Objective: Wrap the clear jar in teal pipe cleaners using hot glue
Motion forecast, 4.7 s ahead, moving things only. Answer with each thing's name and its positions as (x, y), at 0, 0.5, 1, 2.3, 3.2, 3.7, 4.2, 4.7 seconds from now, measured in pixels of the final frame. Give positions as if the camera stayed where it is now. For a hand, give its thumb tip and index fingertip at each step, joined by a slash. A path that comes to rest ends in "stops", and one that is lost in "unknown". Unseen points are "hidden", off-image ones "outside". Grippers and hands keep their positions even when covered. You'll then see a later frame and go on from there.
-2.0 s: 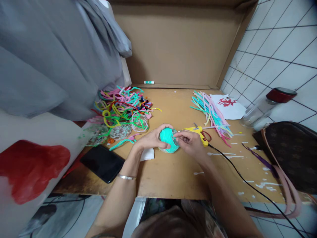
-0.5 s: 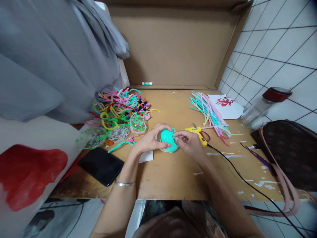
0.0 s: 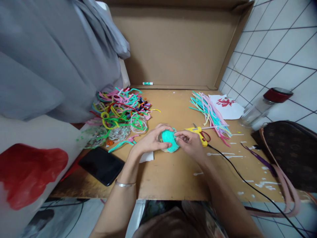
left hand: (171, 146)/(174, 133) (174, 154)/(175, 132) (173, 153)/(175, 132) (174, 152)/(174, 130) (174, 152)/(175, 130) (174, 152)/(176, 130) (175, 154)/(176, 132) (174, 150)/(176, 131)

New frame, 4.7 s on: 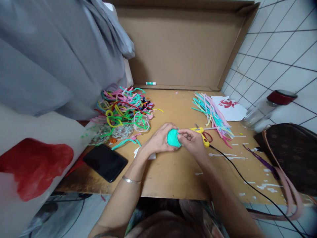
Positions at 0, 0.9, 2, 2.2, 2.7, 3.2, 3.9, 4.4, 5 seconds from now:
clear jar wrapped in teal pipe cleaners: (173, 138) (169, 134) (171, 136) stops
yellow hot glue gun: (199, 132) (194, 132) (193, 123) (193, 123) (191, 123) (191, 123) (191, 123) (191, 124) (194, 130)
left hand: (176, 149)/(179, 131) (172, 139)/(168, 124) (173, 143)/(171, 126) stops
right hand: (177, 136)/(176, 134) (193, 136)/(202, 133) (194, 128)/(197, 126) (193, 129)/(197, 126) (193, 129)/(197, 128) (194, 129)/(197, 128) (194, 129)/(197, 128) (193, 129)/(197, 128) (194, 131)/(200, 132)

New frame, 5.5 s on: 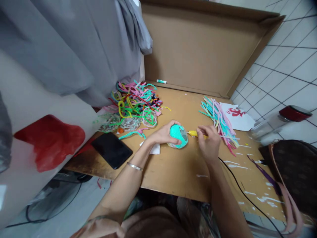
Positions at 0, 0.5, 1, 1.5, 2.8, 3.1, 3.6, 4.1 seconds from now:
right hand: (198, 130)/(196, 128) (185, 130)/(183, 132) (183, 132)/(182, 134) stops

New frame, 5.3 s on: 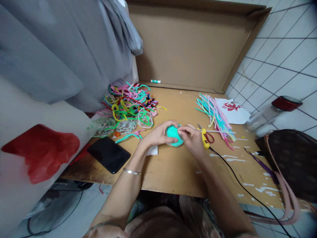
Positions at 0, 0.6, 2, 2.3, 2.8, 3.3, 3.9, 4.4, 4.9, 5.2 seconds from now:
yellow hot glue gun: (204, 135) (204, 135) (197, 133) (203, 126) (202, 124) (197, 124) stops
right hand: (179, 131)/(176, 133) (179, 131)/(176, 132) (194, 136)/(202, 135) (203, 131)/(211, 126) (200, 130)/(206, 124) (196, 131)/(201, 125) stops

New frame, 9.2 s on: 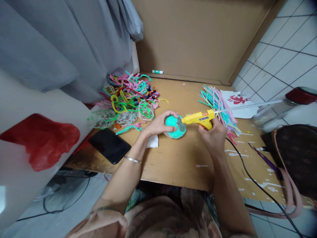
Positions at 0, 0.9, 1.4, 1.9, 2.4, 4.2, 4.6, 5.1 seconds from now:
yellow hot glue gun: (200, 118) (201, 118) (201, 119) (205, 118) (197, 126) (199, 130) stops
teal pipe cleaner: hidden hidden hidden hidden hidden (220, 109) (234, 106) (290, 80)
right hand: (200, 125)/(203, 118) (200, 125)/(202, 119) (198, 125)/(203, 120) (199, 124)/(205, 124) (199, 129)/(203, 130) (229, 116)/(228, 116) (250, 113)/(249, 111) outside

